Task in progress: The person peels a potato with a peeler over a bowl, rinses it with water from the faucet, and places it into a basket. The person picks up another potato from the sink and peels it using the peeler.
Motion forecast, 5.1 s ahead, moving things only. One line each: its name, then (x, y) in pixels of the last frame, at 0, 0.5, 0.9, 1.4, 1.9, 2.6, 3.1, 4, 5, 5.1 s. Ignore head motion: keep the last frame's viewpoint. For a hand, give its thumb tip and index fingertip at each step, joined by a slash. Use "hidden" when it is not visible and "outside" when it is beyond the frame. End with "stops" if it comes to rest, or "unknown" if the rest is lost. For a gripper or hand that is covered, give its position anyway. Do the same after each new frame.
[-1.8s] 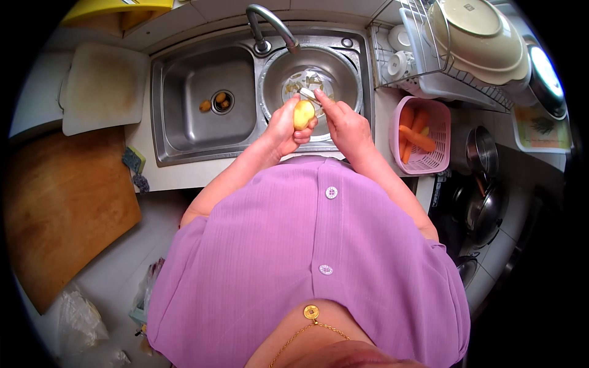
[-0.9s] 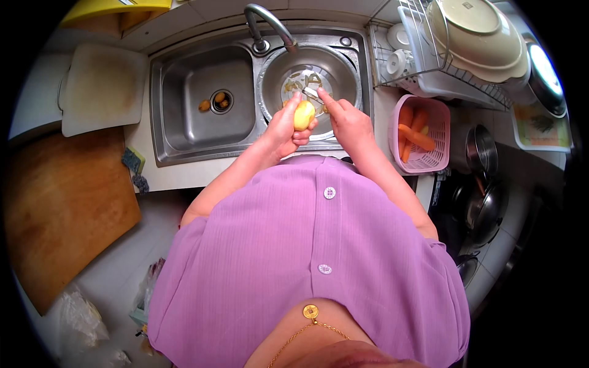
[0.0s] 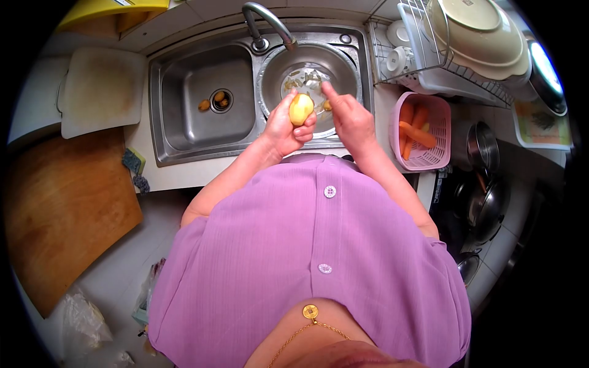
metal peeler: (321, 95) (311, 103) (326, 91) (306, 105) (317, 97) (304, 106) (318, 96) (318, 96) (315, 96) (324, 96)
right hand: (333, 111)/(319, 91) (330, 118)/(314, 97) (341, 107)/(329, 84) (324, 120)/(309, 98) (330, 113)/(321, 89) (322, 121)/(307, 98) (330, 112)/(321, 89) (329, 112)/(321, 90) (331, 114)/(319, 93) (336, 108)/(328, 88)

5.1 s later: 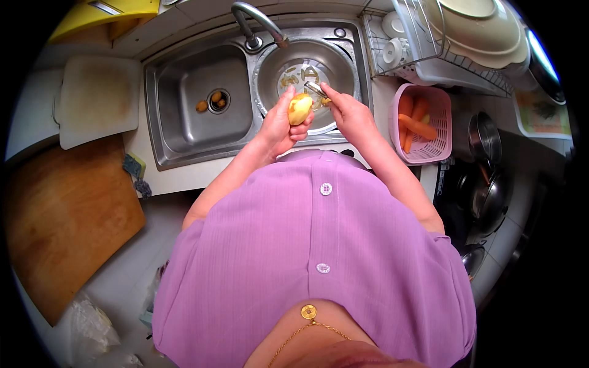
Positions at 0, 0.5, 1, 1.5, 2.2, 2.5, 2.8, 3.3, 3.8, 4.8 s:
metal peeler: (319, 92) (307, 102) (310, 95) (304, 98) (317, 100) (322, 88) (323, 84) (322, 84) (305, 108) (314, 102)
left hand: (289, 87)/(310, 104) (314, 116)/(308, 98) (312, 115)/(304, 102) (311, 111)/(306, 100) (315, 127)/(314, 113) (311, 126)/(313, 92) (308, 123)/(314, 92) (314, 124)/(311, 93) (313, 122)/(314, 108) (317, 128)/(316, 116)
right hand: (332, 104)/(322, 84) (327, 115)/(311, 96) (334, 113)/(315, 90) (328, 117)/(308, 94) (328, 114)/(320, 93) (317, 108)/(321, 86) (316, 102)/(315, 100) (326, 101)/(325, 86) (324, 116)/(306, 97) (327, 113)/(313, 92)

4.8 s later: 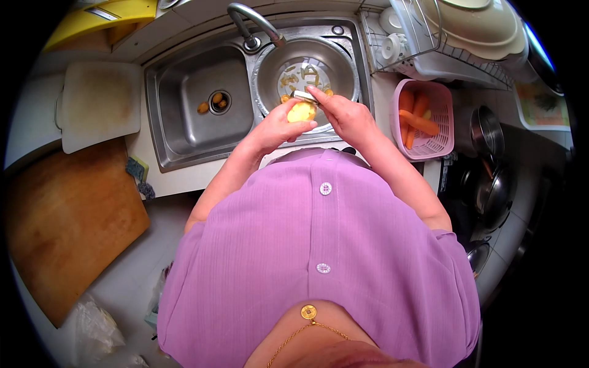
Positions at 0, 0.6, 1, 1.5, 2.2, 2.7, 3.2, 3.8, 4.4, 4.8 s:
metal peeler: (312, 99) (314, 96) (310, 104) (322, 93) (323, 93) (308, 104) (308, 105) (326, 87) (322, 88) (318, 93)
left hand: (316, 126)/(315, 113) (314, 128)/(317, 113) (313, 120)/(312, 102) (315, 120)/(309, 101) (314, 118)/(306, 100) (310, 118)/(303, 104) (308, 116)/(299, 100) (310, 121)/(308, 94) (310, 111)/(308, 95) (310, 109)/(303, 92)
right hand: (326, 110)/(311, 90) (328, 112)/(316, 89) (330, 113)/(314, 93) (333, 104)/(325, 83) (333, 104)/(325, 85) (322, 113)/(312, 92) (322, 115)/(310, 95) (317, 99)/(318, 93) (329, 100)/(323, 85) (328, 102)/(321, 85)

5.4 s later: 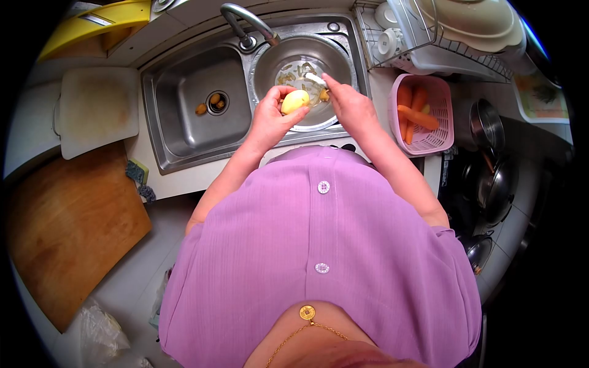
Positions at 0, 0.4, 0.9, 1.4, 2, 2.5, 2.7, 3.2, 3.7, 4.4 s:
metal peeler: (322, 85) (319, 91) (320, 93) (319, 94) (323, 94) (326, 97) stops
left hand: (308, 109)/(296, 94) (309, 110)/(300, 91) (308, 110)/(298, 92) (309, 107)/(298, 87) (305, 117)/(301, 95) stops
right hand: (332, 96)/(325, 78) (309, 102)/(307, 95) (309, 102)/(305, 93) (309, 97)/(306, 92) (312, 102)/(312, 98) (315, 107)/(312, 102) (313, 110)/(310, 104) stops

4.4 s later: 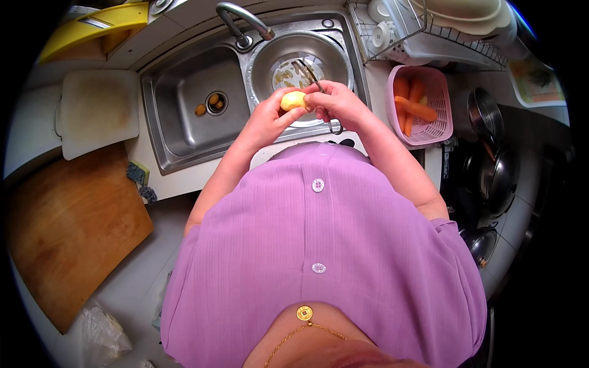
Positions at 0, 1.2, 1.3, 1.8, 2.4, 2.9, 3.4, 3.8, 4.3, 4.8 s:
yellow potato: (294, 101) (296, 100) (296, 100) (296, 98) (296, 99) (294, 100) (289, 95) (298, 83) (295, 70) (303, 72)
metal peeler: (319, 90) (321, 93) (320, 92) (321, 92) (322, 93) (322, 90) (316, 88) (312, 84) (308, 74) (316, 78)
left hand: (302, 109)/(300, 92) (301, 109)/(301, 97) (301, 108)/(302, 97) (300, 106)/(301, 98) (302, 105)/(303, 100) (304, 110)/(295, 90) (298, 108)/(285, 86) (279, 86)/(280, 81) (270, 72)/(275, 73) (224, 39)/(223, 39)
right hand: (308, 98)/(303, 96) (311, 99)/(304, 99) (309, 100)/(305, 98) (309, 99)/(304, 98) (309, 99)/(305, 98) (313, 94)/(307, 93) (306, 85)/(301, 91) (304, 71)/(293, 84) (300, 57)/(290, 73) (306, 61)/(300, 75)

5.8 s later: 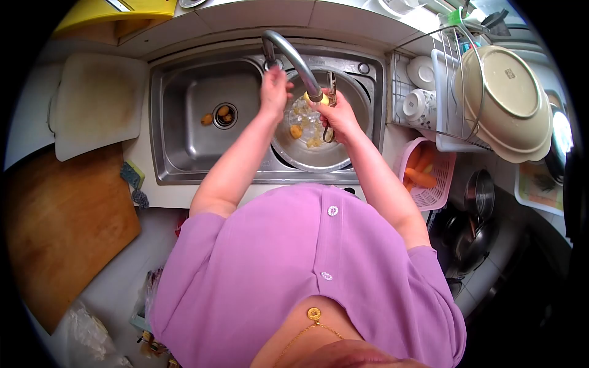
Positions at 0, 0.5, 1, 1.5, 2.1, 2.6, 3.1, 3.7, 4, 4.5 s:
yellow potato: (316, 99) (309, 111) (310, 111) (315, 107) (316, 107) (318, 107) (309, 113) stops
metal peeler: (331, 103) (312, 104) (330, 103) (337, 102) (338, 99) (344, 106) (333, 108) (325, 122) stops
left hand: (285, 72)/(284, 68) (311, 102)/(315, 101) (317, 104)/(318, 104) (307, 92)/(315, 90) (316, 100)/(322, 107) (314, 98)/(329, 102) (311, 123)/(316, 100) (315, 114)/(311, 99) (259, 48)/(257, 46) (279, 39)/(276, 37)
right hand: (312, 102)/(318, 95) (319, 113)/(317, 99) (329, 109)/(331, 101) (325, 110)/(323, 106) (329, 100)/(325, 105) (329, 109)/(328, 104) (320, 107)/(319, 108) (315, 104)/(313, 105) (318, 99)/(306, 105) (319, 101)/(307, 102)

